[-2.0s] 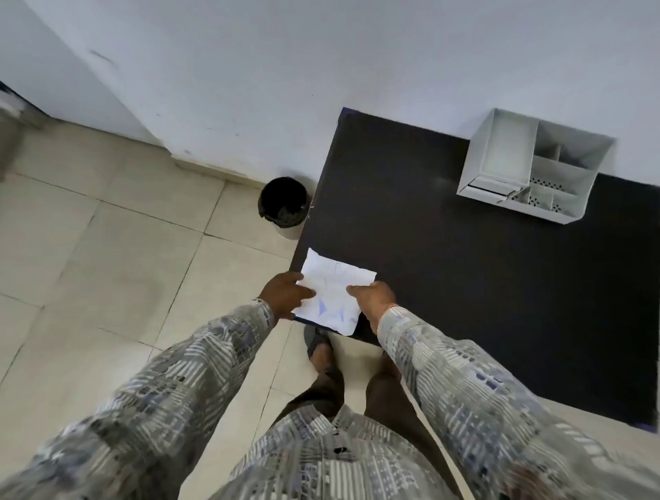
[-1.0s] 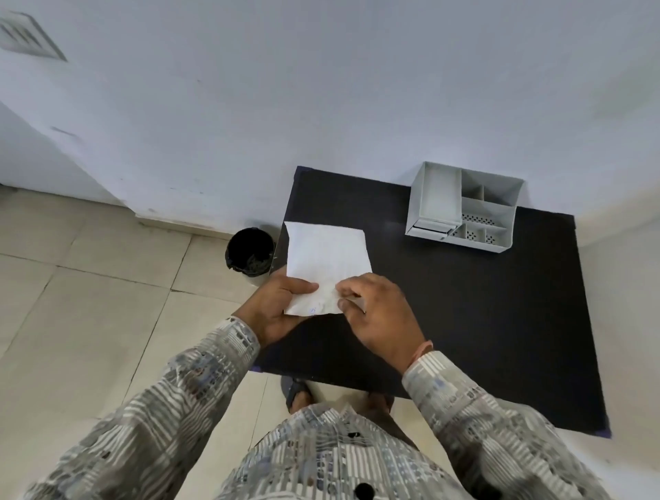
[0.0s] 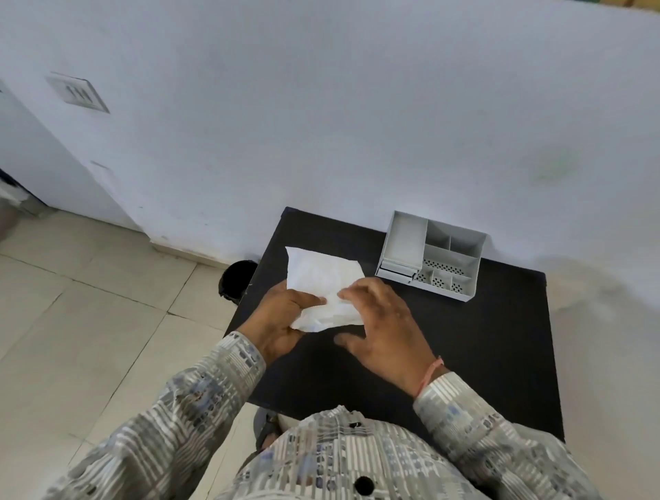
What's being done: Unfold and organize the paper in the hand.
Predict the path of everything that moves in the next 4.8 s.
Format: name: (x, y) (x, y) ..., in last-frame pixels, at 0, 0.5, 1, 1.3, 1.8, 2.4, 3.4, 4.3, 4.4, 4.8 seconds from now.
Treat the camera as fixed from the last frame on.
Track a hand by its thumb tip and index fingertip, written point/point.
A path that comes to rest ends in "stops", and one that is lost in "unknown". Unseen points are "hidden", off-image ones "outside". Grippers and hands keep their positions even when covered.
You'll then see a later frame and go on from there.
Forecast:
white paper with blue ink marks: (323, 287) (328, 314) (298, 332) (290, 329) (287, 336) (293, 352) (289, 346) (282, 354) (279, 351) (275, 347)
white tissue paper: hidden hidden hidden hidden hidden hidden (332, 354) (335, 370) stops
left hand: (324, 301)/(323, 280) (297, 308)/(301, 306) (284, 313)/(289, 309) (272, 299)/(276, 306) (258, 318)/(259, 316) (270, 330)/(267, 325) (264, 327)/(262, 320) (256, 337)/(255, 331) (253, 335)/(252, 328) (244, 332)/(244, 328)
right hand: (336, 337)/(339, 299) (367, 303)/(366, 303) (331, 339)/(327, 331) (320, 336)/(315, 328) (314, 350)/(312, 341) (324, 374)/(320, 365) (325, 363)/(327, 361) (337, 372)/(340, 372) (335, 370)/(341, 372) (351, 368)/(353, 368)

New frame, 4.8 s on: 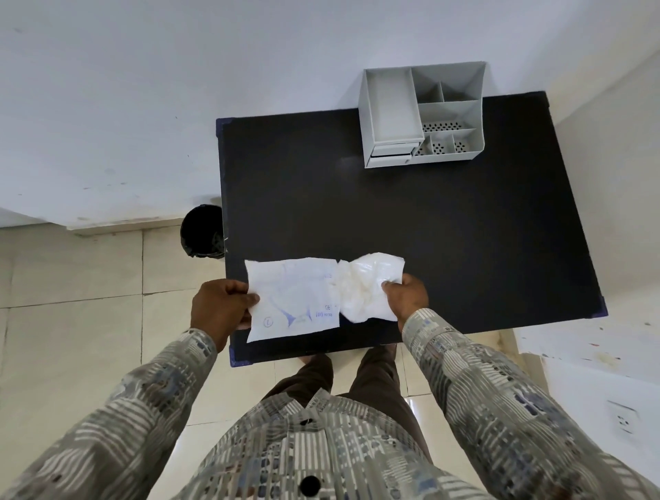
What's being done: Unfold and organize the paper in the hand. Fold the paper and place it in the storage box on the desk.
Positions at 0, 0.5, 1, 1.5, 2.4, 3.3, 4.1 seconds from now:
white paper with blue ink marks: (294, 298) (302, 293) (310, 294) stops
white tissue paper: (369, 288) (399, 260) (403, 231) (429, 208) (510, 230) (474, 226) (455, 200)
left hand: (253, 300)/(251, 296) (268, 296)/(249, 281) (392, 264)/(389, 229) (411, 199)/(415, 201) (517, 258)/(498, 221) (440, 208)/(430, 206) (452, 229)/(444, 215)
right hand: (383, 283)/(384, 281) (422, 250)/(419, 239) (422, 199)/(412, 189) (447, 225)/(443, 200) (509, 204)/(505, 180) (495, 245)/(492, 211) (466, 208)/(455, 192)

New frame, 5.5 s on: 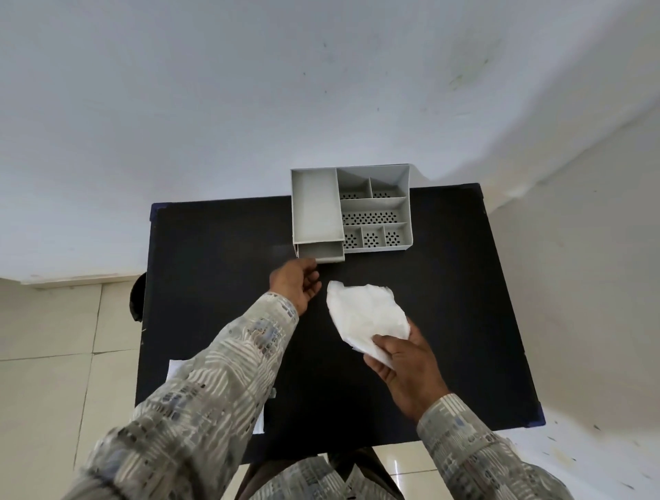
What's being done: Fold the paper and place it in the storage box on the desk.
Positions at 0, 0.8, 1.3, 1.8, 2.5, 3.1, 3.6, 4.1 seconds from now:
white tissue paper: (366, 319) (367, 311) (327, 295) (321, 269) (321, 266) (315, 265) (318, 265) (321, 265)
small gray organizer drawer: (321, 253) (322, 279) (300, 261) stops
left hand: (315, 269)/(316, 267) (311, 319)/(311, 315) (318, 313)/(301, 288) (314, 291)/(309, 285) (303, 296)/(300, 279) (313, 309)/(317, 270) (306, 311)/(313, 283) (310, 311)/(316, 275)
right hand: (375, 337)/(384, 308) (374, 329)/(387, 295) (345, 309)/(353, 273) (339, 294)/(334, 272) (342, 301)/(337, 281) (321, 286)/(314, 252) (317, 281)/(305, 250) (328, 299)/(322, 268)

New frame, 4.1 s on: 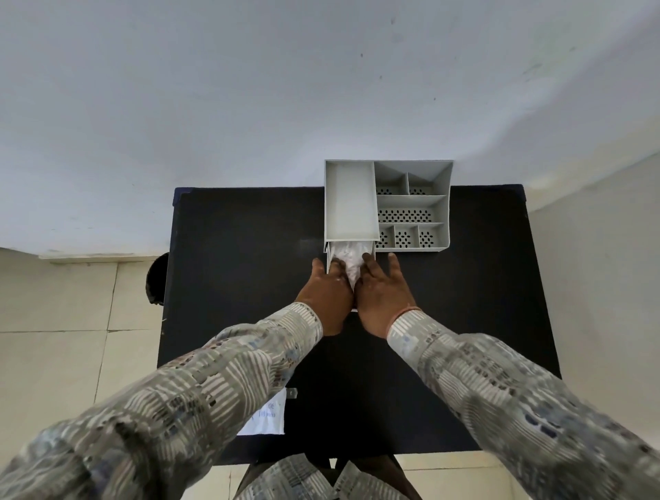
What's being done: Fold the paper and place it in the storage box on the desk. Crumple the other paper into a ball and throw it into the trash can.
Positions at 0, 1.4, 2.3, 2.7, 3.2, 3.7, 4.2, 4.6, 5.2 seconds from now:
white paper with blue ink marks: (265, 416) (265, 416) (265, 416) (265, 416) (265, 416) (265, 416) (222, 398) outside outside
white tissue paper: (352, 265) (357, 263) (349, 255) (359, 250) hidden hidden hidden hidden hidden
small gray organizer drawer: (352, 276) (357, 271) (354, 259) (353, 253) (351, 245) stops
left hand: (338, 312)/(345, 274) (340, 297)/(336, 258) (336, 286)/(339, 271) (330, 274)/(339, 256) (340, 266)/(343, 242) (271, 326)/(260, 311) (247, 384)/(227, 357) (166, 424)/(178, 402) outside
right hand: (358, 301)/(353, 268) (376, 310)/(363, 266) (366, 281)/(359, 246) (373, 294)/(367, 272) (365, 279)/(363, 248) (294, 333)/(301, 310) (233, 378)/(238, 380) (214, 386)/(190, 400) outside

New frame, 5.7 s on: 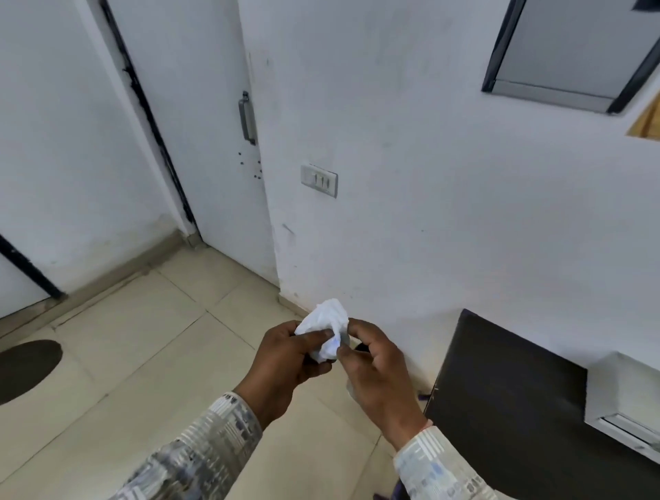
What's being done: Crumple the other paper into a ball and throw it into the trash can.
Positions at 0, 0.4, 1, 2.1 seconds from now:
white paper with blue ink marks: (325, 327) (350, 271) (376, 240) (371, 358)
left hand: (329, 338)/(330, 337) (353, 285)/(353, 285) (379, 239)/(379, 240) (367, 340)/(362, 345)
right hand: (337, 340)/(334, 327) (359, 281)/(357, 278) (386, 257)/(385, 250) (379, 364)/(380, 365)

